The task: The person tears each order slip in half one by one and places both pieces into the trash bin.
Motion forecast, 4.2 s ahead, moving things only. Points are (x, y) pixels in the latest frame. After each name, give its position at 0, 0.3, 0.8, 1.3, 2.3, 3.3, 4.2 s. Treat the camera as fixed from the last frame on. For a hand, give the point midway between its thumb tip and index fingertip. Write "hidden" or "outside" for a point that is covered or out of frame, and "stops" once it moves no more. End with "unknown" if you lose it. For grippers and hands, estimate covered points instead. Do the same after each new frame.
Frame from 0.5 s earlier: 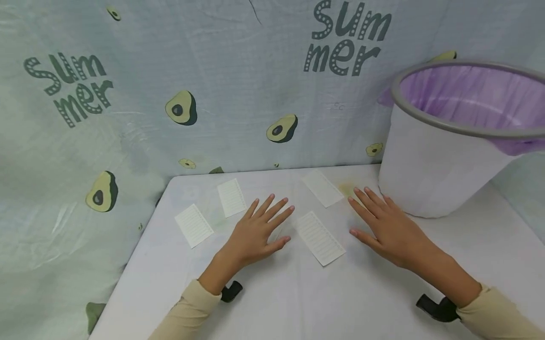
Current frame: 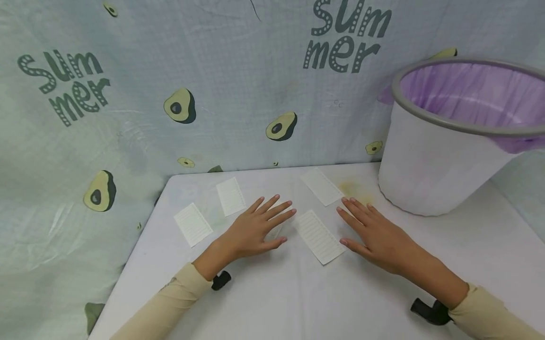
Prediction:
white paper order slip: (319, 237) (319, 237) (319, 237) (319, 237) (321, 231) (325, 234) (321, 221)
left hand: (287, 225) (291, 226) (297, 228) (303, 235) (304, 238) (309, 232) (307, 217)
right hand: (336, 225) (331, 230) (324, 237) (320, 254) (333, 238) (330, 230) (324, 220)

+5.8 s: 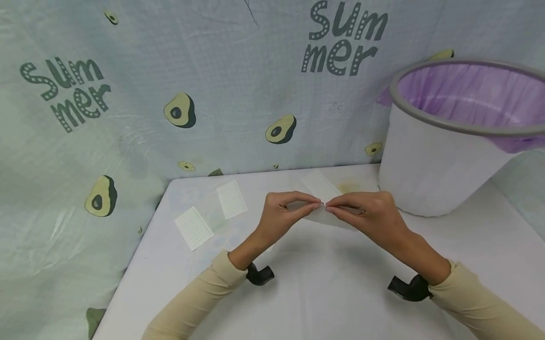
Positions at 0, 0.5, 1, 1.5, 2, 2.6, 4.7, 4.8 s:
white paper order slip: (324, 215) (329, 212) (342, 199) (359, 193) (368, 187) (386, 174) (435, 124) (438, 124)
left hand: (315, 205) (319, 202) (332, 184) (347, 177) (357, 170) (376, 155) (409, 100) (413, 98)
right hand: (326, 210) (329, 203) (348, 184) (360, 178) (371, 170) (388, 156) (460, 84) (462, 80)

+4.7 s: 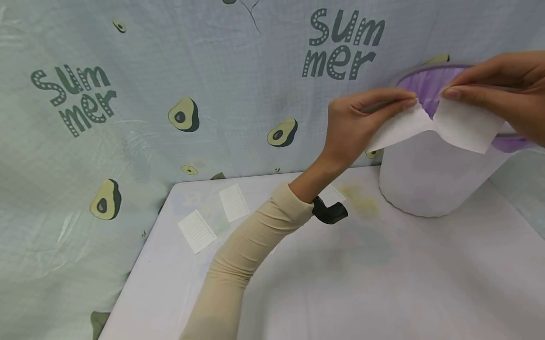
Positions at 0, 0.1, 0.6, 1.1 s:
white paper order slip: (433, 126) (436, 126) (454, 112) (457, 105)
left hand: (407, 102) (410, 100) (435, 80) (444, 75)
right hand: (456, 87) (458, 82) (473, 63) (472, 62)

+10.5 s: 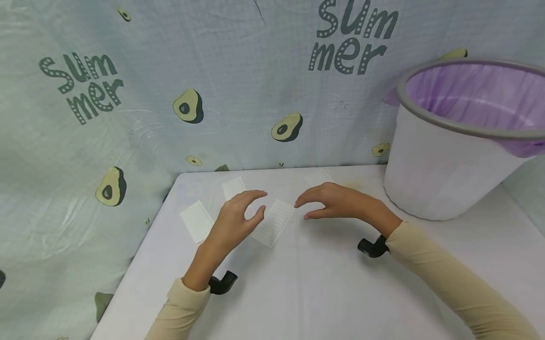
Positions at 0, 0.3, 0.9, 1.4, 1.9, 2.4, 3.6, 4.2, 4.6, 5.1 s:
white paper order slip: (275, 223) (275, 223) (275, 223) (275, 223) (275, 223) (278, 229) (280, 225) (281, 224) (277, 220) (286, 216)
left hand: (261, 200) (264, 204) (269, 220) (271, 229) (271, 233) (271, 234) (275, 228) (275, 223) (272, 213) (279, 206)
right hand: (297, 214) (294, 216) (286, 217) (280, 214) (279, 220) (282, 223) (284, 226) (282, 221) (277, 211) (288, 204)

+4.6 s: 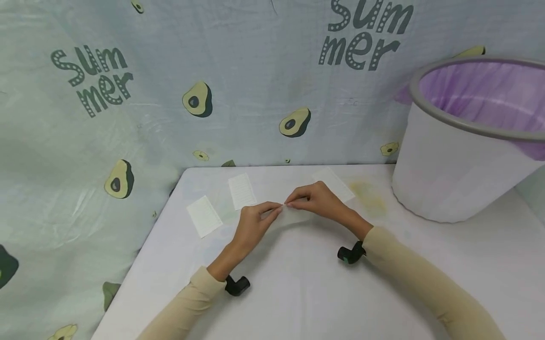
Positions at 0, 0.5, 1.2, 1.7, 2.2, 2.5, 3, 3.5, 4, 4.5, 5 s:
white paper order slip: (285, 215) (294, 212) (301, 210) (306, 210) (316, 205) (327, 204) (338, 202) (345, 200) (349, 196) (358, 192) (368, 190)
left hand: (279, 209) (286, 202) (294, 200) (299, 197) (309, 191) (319, 188) (330, 185) (338, 180) (342, 175) (349, 171) (361, 169)
right hand: (284, 207) (295, 200) (300, 199) (303, 197) (315, 189) (325, 187) (337, 186) (346, 181) (349, 177) (357, 173) (369, 170)

